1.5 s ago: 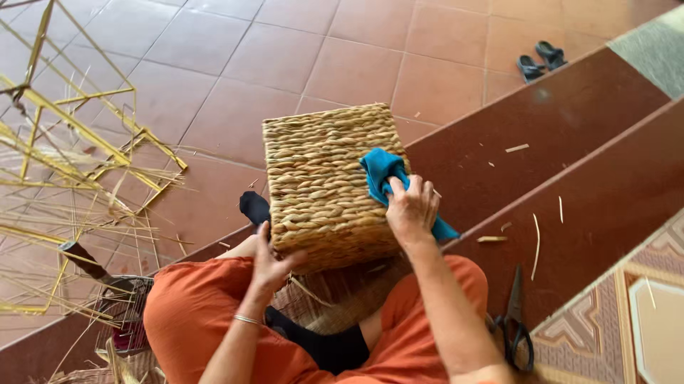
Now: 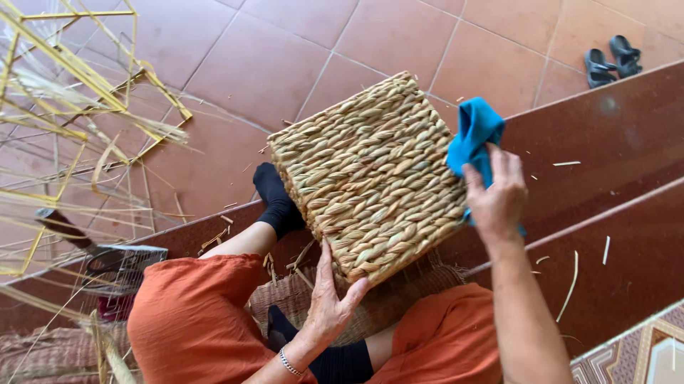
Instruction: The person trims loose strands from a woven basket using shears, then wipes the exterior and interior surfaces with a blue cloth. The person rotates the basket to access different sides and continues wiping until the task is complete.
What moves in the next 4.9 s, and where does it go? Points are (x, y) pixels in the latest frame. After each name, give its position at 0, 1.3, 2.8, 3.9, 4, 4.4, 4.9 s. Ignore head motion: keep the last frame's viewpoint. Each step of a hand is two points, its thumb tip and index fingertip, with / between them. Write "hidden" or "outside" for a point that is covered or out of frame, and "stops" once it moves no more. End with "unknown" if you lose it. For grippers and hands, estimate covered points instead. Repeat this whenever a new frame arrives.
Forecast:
woven basket: (367, 181) (389, 193) (382, 187) (391, 191) (388, 186) (376, 216) (354, 219)
blue cloth: (476, 144) (372, 139) (509, 173) (459, 214) (504, 194) (464, 183) (470, 214)
left hand: (365, 282)/(323, 238) (366, 266)/(338, 219) (362, 274)/(314, 213) (372, 281)/(363, 244) (371, 283)/(362, 246) (325, 321)/(311, 290) (305, 330)/(287, 302)
right hand: (460, 171)/(479, 149) (386, 146)/(380, 142) (503, 179)/(502, 173) (472, 231)/(468, 219) (505, 213)/(511, 198) (480, 205)/(481, 183) (471, 203)/(467, 201)

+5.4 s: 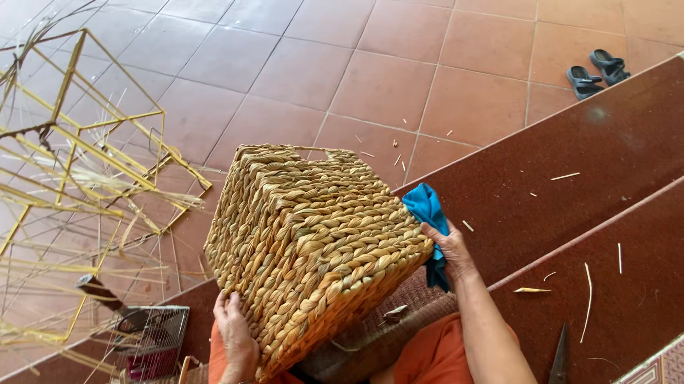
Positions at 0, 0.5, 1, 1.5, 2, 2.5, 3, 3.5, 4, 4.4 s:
woven basket: (315, 254) (320, 247) (308, 238) (301, 245) (295, 241) (312, 243) (303, 248) (296, 256) (322, 254) (318, 249)
blue cloth: (430, 222) (427, 220) (302, 231) (444, 216) (317, 236) (222, 276) (383, 172) (355, 188) (397, 196) (395, 194)
left hand: (234, 293)/(227, 291) (267, 277)/(287, 269) (314, 338)/(253, 286) (310, 339)/(256, 291) (305, 339)/(251, 296) (316, 346)/(259, 295) (309, 348)/(260, 292) (296, 324)/(276, 288) (263, 206)/(261, 190) (262, 198)/(258, 188)
right hand: (425, 224)/(426, 214) (417, 236)/(430, 219) (316, 272)/(319, 243) (429, 227)/(432, 217) (343, 250)/(332, 247) (244, 282)/(224, 279) (380, 186)/(381, 170) (368, 204)/(362, 195) (398, 218)/(401, 197) (395, 215)/(399, 196)

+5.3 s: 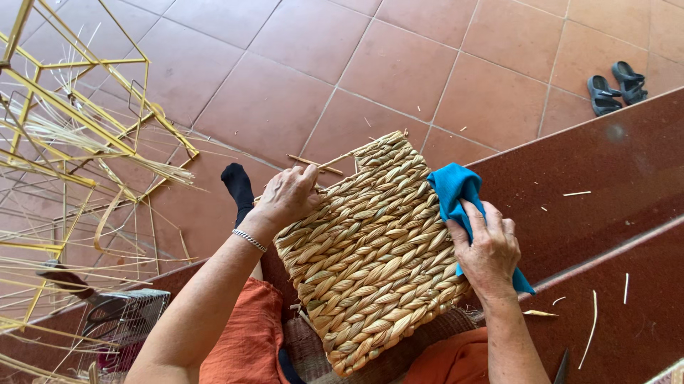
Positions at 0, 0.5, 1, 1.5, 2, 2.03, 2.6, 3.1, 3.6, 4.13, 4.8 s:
woven basket: (369, 251) (367, 251) (369, 244) (367, 231) (361, 238) (362, 238) (352, 235) (354, 234) (353, 227) (371, 235) (373, 223)
blue cloth: (460, 199) (404, 209) (354, 243) (385, 321) (499, 295) (491, 298) (481, 300) (548, 288) (476, 303) (424, 304) (565, 361)
left hand: (312, 189)/(310, 180) (320, 299)/(267, 252) (320, 294)/(269, 247) (295, 289)/(274, 254) (319, 306)/(315, 304) (319, 304)/(315, 303) (330, 328)/(319, 301) (330, 327)/(319, 297) (326, 324)/(313, 291) (348, 365)/(332, 319) (348, 353)/(347, 345)
right hand: (450, 225)/(463, 204) (402, 218)/(399, 199) (385, 239)/(371, 237) (415, 302)/(406, 281) (490, 284)/(501, 263) (483, 288)/(493, 264) (460, 297)/(462, 271) (518, 282)/(506, 260) (471, 291)/(446, 276) (442, 289)/(420, 277) (551, 355)/(569, 341)

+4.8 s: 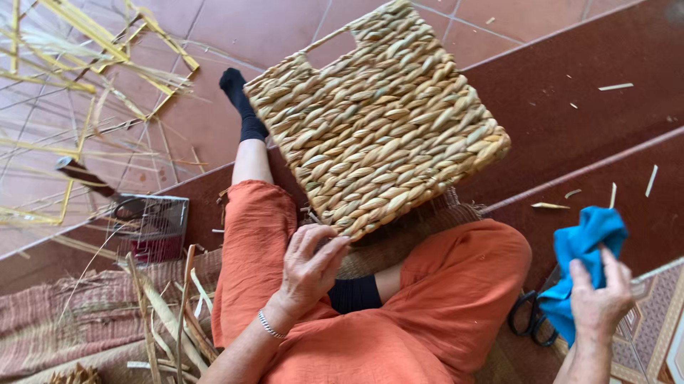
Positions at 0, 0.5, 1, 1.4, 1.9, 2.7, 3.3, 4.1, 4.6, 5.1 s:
woven basket: (376, 119) (360, 124) (389, 123) (392, 120) (393, 120) (387, 119) (386, 118) (364, 125) (345, 126) (353, 136)
blue cloth: (582, 261) (518, 350) (518, 350) (518, 350) (518, 350) (518, 350) (518, 350) (518, 350) (498, 334) (229, 197)
black-handled shears: (538, 307) (538, 307) (560, 286) (613, 261) (429, 278) (384, 259) (457, 243) (582, 285) (591, 288) (591, 288)
left hand: (346, 245)/(344, 236) (333, 242)/(332, 237) (343, 236)/(344, 233) (342, 241)/(344, 238) (336, 244)/(335, 243) (332, 249)/(333, 247) (288, 236)/(283, 234) (335, 236)/(308, 205) (337, 240)/(331, 213) (342, 254)/(331, 225)
right hand: (572, 267)/(595, 253) (553, 309)/(549, 311) (542, 300)/(575, 299) (621, 294)/(566, 253) (455, 268)/(414, 289) (381, 271)/(359, 275) (450, 261)/(422, 242) (548, 298)/(570, 288) (495, 326)/(526, 297) (319, 203)/(312, 161)

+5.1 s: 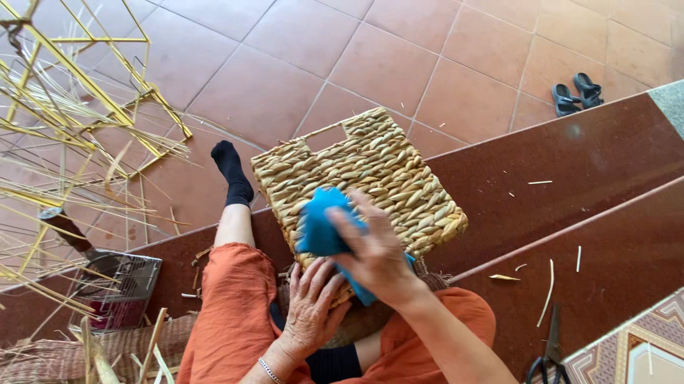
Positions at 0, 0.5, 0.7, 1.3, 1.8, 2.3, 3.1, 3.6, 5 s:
woven basket: (358, 197) (348, 209) (358, 211) (362, 212) (375, 206) (361, 204) (356, 195) (361, 200) (356, 212)
blue cloth: (331, 229) (419, 183) (445, 170) (339, 160) (238, 169) (495, 160) (493, 200) (583, 219) (532, 188)
left hand: (347, 304)/(340, 274) (346, 309)/(344, 278) (350, 312)/(347, 279) (351, 312)/(351, 280) (353, 311)/(351, 280) (350, 308)/(349, 277) (343, 297)/(345, 270) (336, 304)/(336, 279) (270, 266)/(277, 254)
right hand: (340, 251)/(344, 213) (445, 191)/(433, 175) (461, 169)/(463, 147) (386, 178)/(371, 170) (301, 193)/(278, 182) (487, 168)/(488, 151) (434, 255)/(427, 240) (521, 228)/(526, 215) (470, 205)/(475, 195)

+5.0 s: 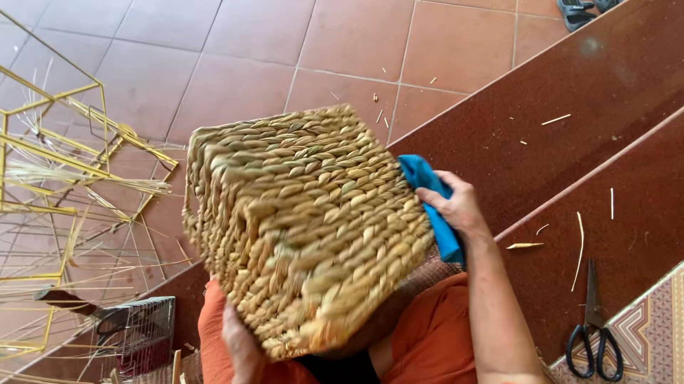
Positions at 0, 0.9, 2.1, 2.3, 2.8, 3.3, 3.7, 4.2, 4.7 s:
woven basket: (305, 226) (303, 220) (284, 244) (284, 246) (280, 244) (287, 241) (298, 231) (295, 234) (290, 233)
blue cloth: (433, 201) (267, 237) (383, 196) (356, 184) (345, 177) (180, 228) (361, 172) (373, 190) (369, 194)
left hand: (227, 307)/(236, 290) (236, 306)/(226, 280) (243, 330)/(214, 295) (244, 334)/(212, 299) (243, 334)/(209, 299) (243, 334)/(210, 297) (201, 286)/(204, 268) (217, 251)/(208, 238) (207, 245)/(200, 233)
right hand: (418, 193)/(425, 177) (288, 265)/(271, 247) (382, 206)/(366, 194) (355, 207)/(343, 189) (357, 185)/(342, 175) (202, 229)/(172, 224) (355, 174)/(349, 155) (366, 193)/(371, 171) (360, 190)/(365, 168)

